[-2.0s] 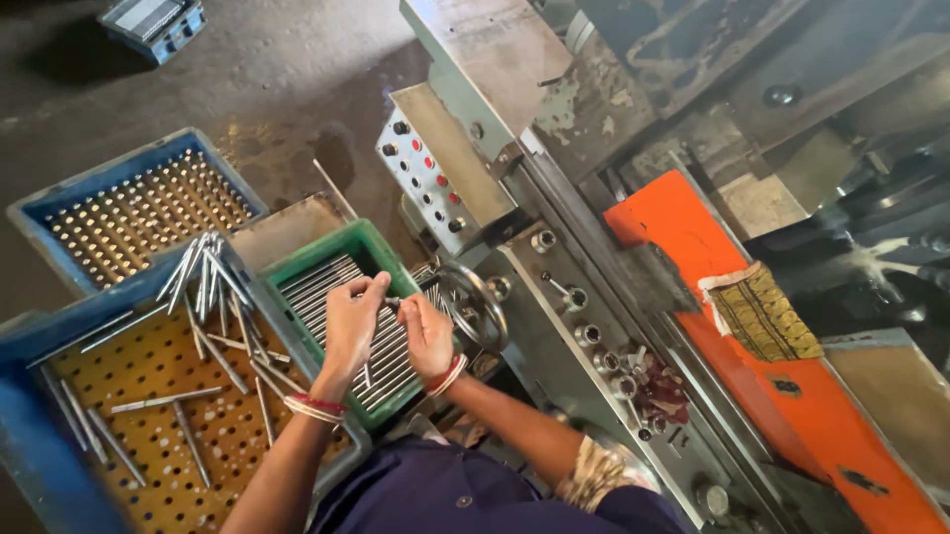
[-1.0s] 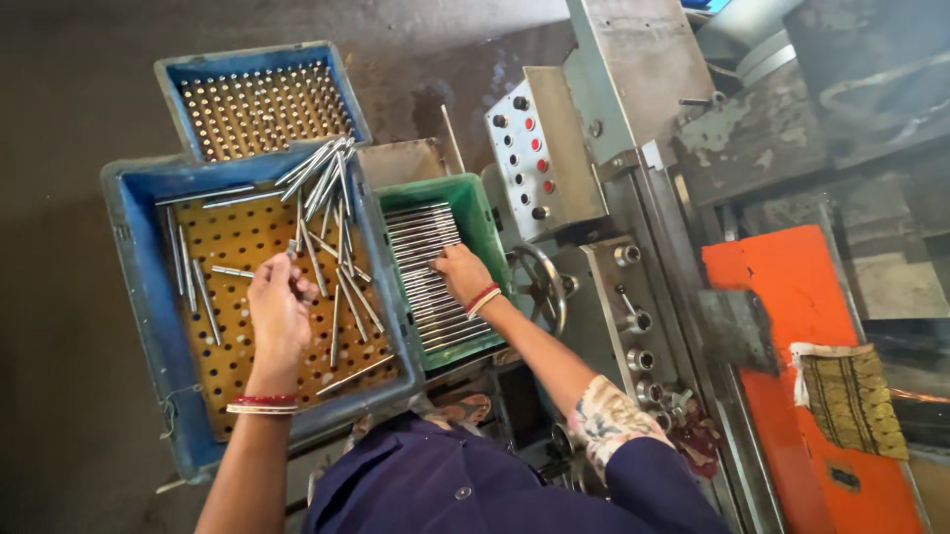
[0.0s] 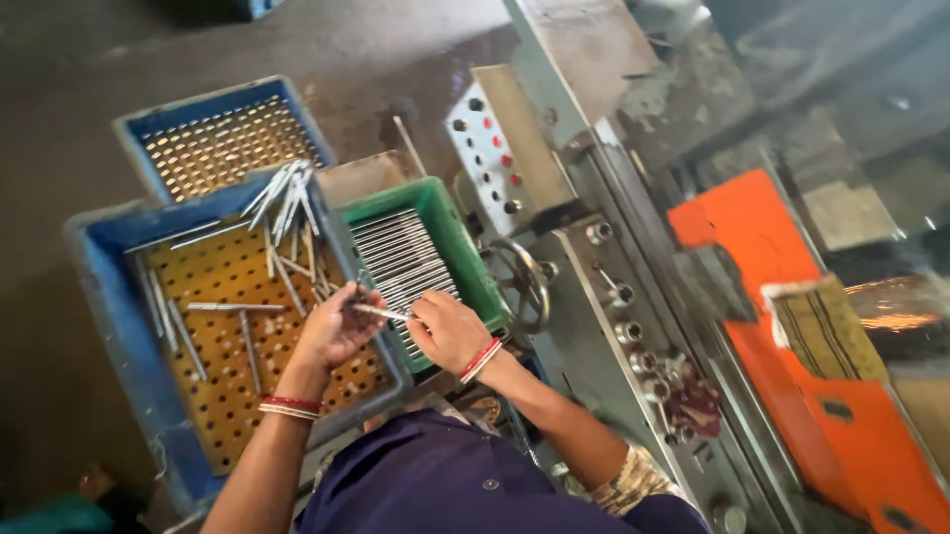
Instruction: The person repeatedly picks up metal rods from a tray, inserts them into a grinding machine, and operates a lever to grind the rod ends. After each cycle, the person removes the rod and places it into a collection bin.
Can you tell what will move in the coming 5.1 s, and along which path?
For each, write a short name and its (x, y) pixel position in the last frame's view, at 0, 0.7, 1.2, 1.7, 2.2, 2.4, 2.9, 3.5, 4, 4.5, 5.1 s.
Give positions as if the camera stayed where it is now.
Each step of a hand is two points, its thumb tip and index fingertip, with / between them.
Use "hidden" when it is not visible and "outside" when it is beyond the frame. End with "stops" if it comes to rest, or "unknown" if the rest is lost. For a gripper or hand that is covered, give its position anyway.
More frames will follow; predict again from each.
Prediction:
steel rod: (389, 313) (463, 308) (456, 364) (507, 337) (438, 317) (420, 318) hidden hidden (696, 242) (908, 296) (903, 329)
small metal drive clamp: (353, 306) (457, 293) (480, 318) (504, 325) (428, 280) (413, 294) hidden hidden hidden hidden hidden
left hand: (350, 277)/(363, 286) (484, 294)/(472, 288) (506, 316)/(494, 337) (539, 326)/(518, 347) (442, 253)/(441, 267) (442, 263)/(439, 283) (474, 259)/(474, 277) (474, 235)/(472, 246) (744, 190)/(744, 194) outside outside/(945, 294)
right hand: (411, 325)/(420, 324) (491, 352)/(493, 356) (521, 370)/(525, 357) (511, 376)/(511, 403) (614, 467)/(604, 497) (598, 529)/outside (564, 477)/(558, 506) (574, 495)/(580, 507) outside outside outside

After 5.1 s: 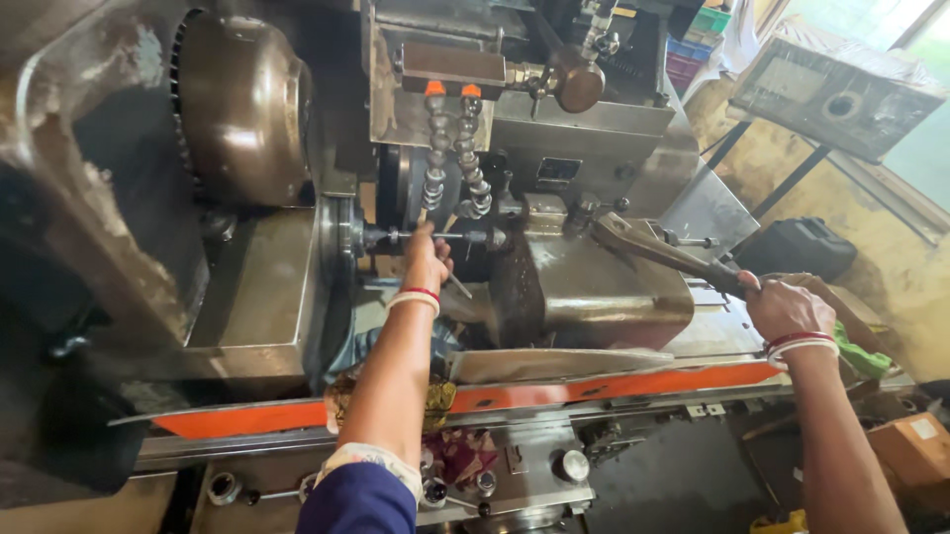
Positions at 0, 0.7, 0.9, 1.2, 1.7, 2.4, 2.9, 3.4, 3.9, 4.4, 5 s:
steel rod: (451, 277) (447, 274) (446, 275) (445, 272) (441, 272) (421, 263) (429, 237) (426, 234) (420, 245) stops
steel rod: (435, 234) (440, 233) (439, 234) (439, 234) (436, 233) (414, 259) (416, 248) (418, 246) (441, 286) outside outside
small metal drive clamp: hidden hidden hidden hidden hidden (405, 250) (394, 236) (393, 236) (383, 243) (368, 252) (368, 252)
small metal drive clamp: (392, 234) (392, 234) (392, 234) (397, 232) (394, 233) (382, 256) (383, 258) (383, 257) (415, 250) outside outside
long metal lever with black grip: (690, 263) (684, 257) (685, 258) (681, 256) (677, 258) (672, 250) (674, 253) (671, 253) (596, 306) (596, 306) hidden
small ball-tipped control lever: (278, 494) (278, 494) (278, 494) (278, 494) (278, 494) (278, 494) (278, 494) (278, 494) (281, 492) (284, 491) (278, 514)
left hand: (431, 213)/(436, 227) (424, 214)/(429, 229) (422, 216)/(429, 234) (416, 214)/(426, 225) (402, 218)/(411, 228) (399, 237)/(409, 236) (397, 229)/(398, 228) (397, 227)/(397, 225) (443, 258)/(441, 244) outside outside
right hand: (746, 274)/(764, 302) (742, 274)/(763, 300) (742, 274)/(763, 302) (742, 271)/(763, 300) (737, 278)/(765, 304) (740, 267)/(764, 279) (739, 274)/(768, 293) (736, 298)/(764, 277) (524, 472)/(527, 455) (259, 525)/(245, 489) outside

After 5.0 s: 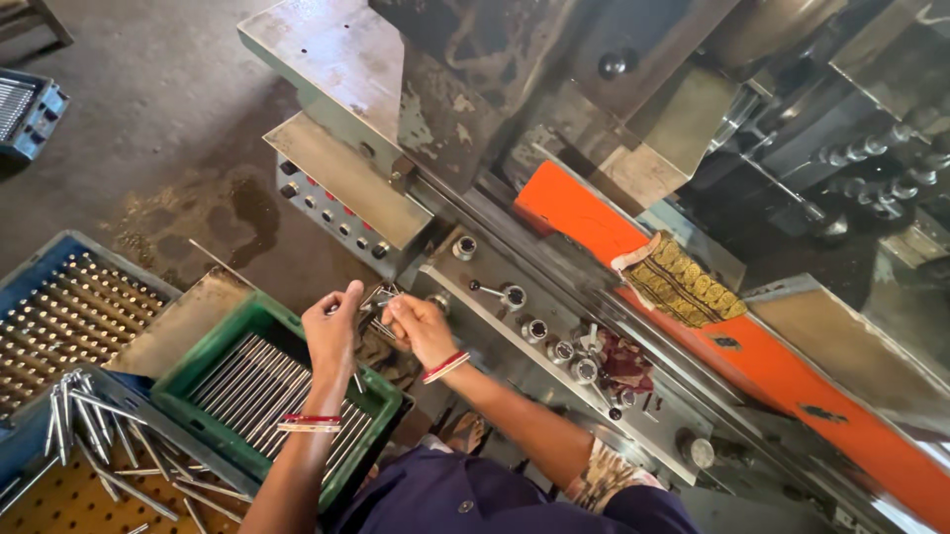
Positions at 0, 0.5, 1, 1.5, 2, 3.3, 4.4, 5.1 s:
steel rod: (353, 368) (339, 378) (306, 402) (262, 398) hidden hidden hidden hidden
steel rod: (197, 518) (197, 518) (197, 518) (197, 518) outside (335, 418) (321, 510) (349, 467)
small metal drive clamp: (335, 309) (331, 321) (269, 362) (109, 452) (70, 502) (333, 406) (349, 437) (352, 403)
small hex key: (374, 304) (364, 323) hidden hidden hidden hidden (376, 474) (453, 507)
left hand: (355, 284)/(356, 310) (353, 301)/(356, 327) (274, 334)/(290, 355) (91, 451)/(112, 447) (53, 522)/(76, 517) (358, 399)/(349, 395) (381, 420)/(379, 443) (350, 374)/(354, 392)
right hand: (396, 304)/(390, 324) (379, 322)/(376, 344) (313, 385)/(309, 379) (271, 389)/(261, 392) outside/(196, 527) (390, 459)/(401, 455) (398, 496)/(398, 482) (435, 495)/(473, 513)

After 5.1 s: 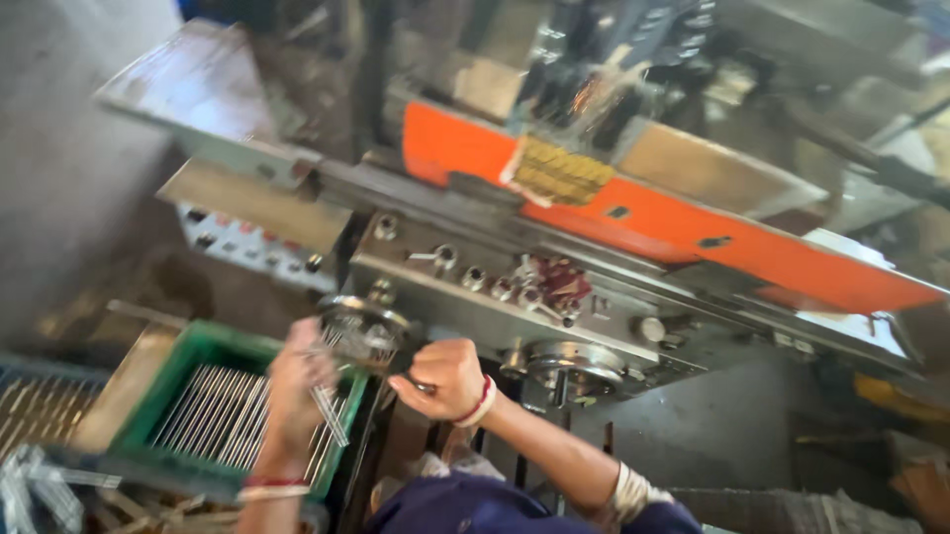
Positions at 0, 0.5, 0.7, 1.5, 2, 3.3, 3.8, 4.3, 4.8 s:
steel rod: (327, 411) (307, 404) (300, 402) (327, 290) (579, 63) (612, 107) stops
long metal lever with black grip: (861, 151) (861, 151) (861, 151) (861, 151) (863, 143) (835, 154) (839, 150) (836, 152) (831, 148)
left hand: (300, 330)/(309, 346) (272, 353)/(285, 359) (285, 353)/(298, 354) (316, 239)/(322, 240) (594, 22)/(596, 25) (605, 55)/(604, 71) (597, 59)/(602, 68) (590, 53)/(600, 67) (580, 59)/(588, 63)
right hand: (401, 382)/(441, 387) (551, 439)/(569, 462) (546, 436)/(560, 455) (666, 326)/(672, 323) (932, 169)/outside (906, 166)/(909, 202) (905, 165)/(910, 200) (906, 168)/(912, 204) (889, 175)/(904, 206)

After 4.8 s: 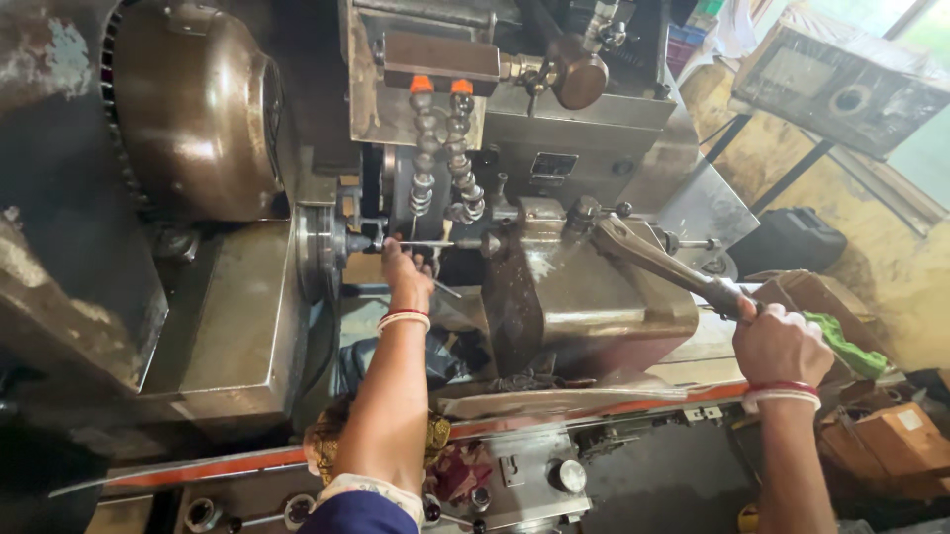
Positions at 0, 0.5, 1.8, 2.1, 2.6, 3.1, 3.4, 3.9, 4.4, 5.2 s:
steel rod: (422, 243) (422, 241) (408, 272) (399, 258) (398, 258) (398, 261) (420, 273) outside outside outside
steel rod: (438, 282) (439, 279) (425, 272) (417, 248) stops
small metal drive clamp: (382, 243) (381, 242) (370, 268) (363, 270) (361, 270) (364, 273) (372, 271) outside outside outside
small metal drive clamp: hidden hidden (393, 254) (380, 243) (378, 245) (378, 245) (372, 247) (372, 247) (372, 247) hidden
small ball-tipped control lever: (261, 519) (261, 519) (261, 519) (261, 519) (261, 519) (261, 519) (261, 519) (304, 532) outside outside
left hand: (386, 232)/(397, 232) (388, 222)/(407, 231) (389, 243)/(392, 244) (381, 236)/(385, 236) (379, 236)/(382, 233) (395, 233)/(387, 229) (415, 241)/(404, 232) outside outside outside
right hand: (748, 301)/(772, 325) (757, 288)/(780, 318) (757, 276)/(781, 299) (757, 276)/(782, 299) (752, 284)/(780, 309) (746, 313)/(779, 296) (712, 398)/(700, 382) outside outside outside

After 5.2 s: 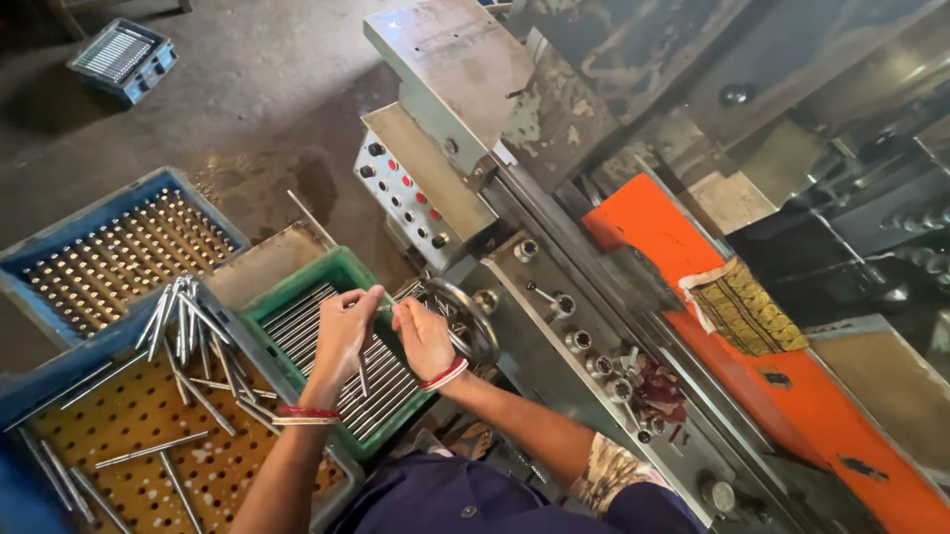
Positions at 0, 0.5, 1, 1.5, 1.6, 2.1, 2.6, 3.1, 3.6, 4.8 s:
steel rod: (361, 363) (334, 349) (325, 331) hidden hidden hidden hidden hidden hidden hidden
steel rod: (181, 492) (181, 492) (170, 490) (202, 478) (239, 443) (386, 391) (419, 437) (393, 449) (400, 472) (387, 379)
small metal drive clamp: (356, 303) (307, 328) hidden hidden hidden (346, 374) (411, 366) (412, 392) (426, 401) (375, 343)
small hex key: (389, 298) (371, 328) (353, 356) (337, 382) (329, 407) (422, 398) (452, 439) (453, 438) (454, 437) hidden
left hand: (381, 290)/(378, 310) (297, 294)/(311, 315) (182, 455)/(165, 467) (203, 456)/(205, 463) (240, 429)/(248, 430) (341, 353)/(349, 365) (431, 357)/(431, 359) (446, 384)/(433, 403) (456, 393)/(446, 415) (396, 312)/(398, 314)
right hand: (394, 312)/(398, 326) (332, 357)/(330, 344) (337, 330)/(325, 332) (323, 394)/(320, 386) (315, 419)/(313, 412) (413, 405)/(424, 408) (437, 447)/(453, 436) (469, 445)/(473, 433) (461, 459)/(474, 462) outside

